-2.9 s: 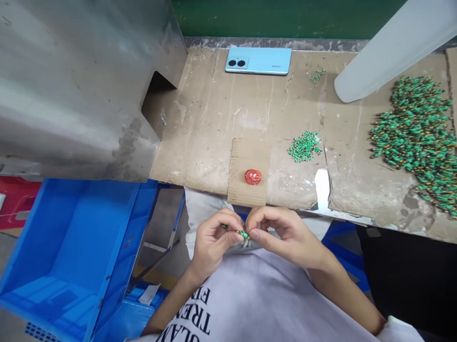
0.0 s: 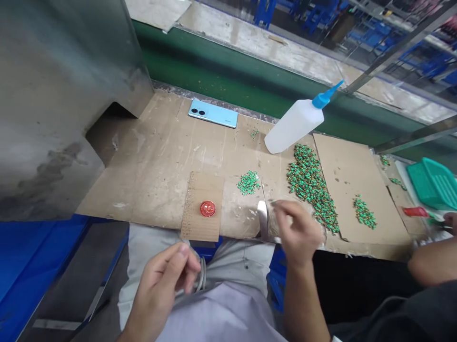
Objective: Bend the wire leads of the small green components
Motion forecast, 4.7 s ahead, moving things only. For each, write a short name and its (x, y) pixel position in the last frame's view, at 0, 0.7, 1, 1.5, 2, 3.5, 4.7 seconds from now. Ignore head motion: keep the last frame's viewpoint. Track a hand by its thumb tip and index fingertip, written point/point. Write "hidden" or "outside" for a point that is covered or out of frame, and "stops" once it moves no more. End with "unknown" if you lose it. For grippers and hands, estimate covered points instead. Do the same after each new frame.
tiny green component with wire lead: hidden hidden (260, 187) (254, 199) (213, 254) (213, 211) (185, 242)
small bunch of green and brass components: hidden (175, 258) (179, 254) (183, 261) (186, 269) hidden hidden
left hand: (188, 242)/(197, 265) (192, 254)/(192, 259) (196, 249)/(198, 256) (203, 248)/(210, 255) (208, 255)/(219, 262) (183, 251)/(185, 251) (184, 246)/(191, 244)
right hand: (277, 214)/(273, 209) (260, 186)/(257, 188) (262, 187)/(260, 191) (257, 202)/(253, 203) (217, 256)/(211, 259) (218, 212)/(216, 218) (191, 241)/(189, 247)

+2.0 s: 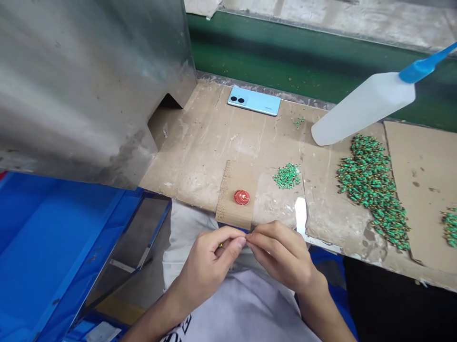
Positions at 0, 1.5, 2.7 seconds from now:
tiny green component with wire lead: (246, 237) (248, 198) (218, 223)
left hand: (242, 238)/(252, 247) (221, 228)/(221, 230) (218, 226)/(223, 226)
right hand: (250, 241)/(245, 242) (252, 200)/(250, 205) (224, 222)/(222, 228)

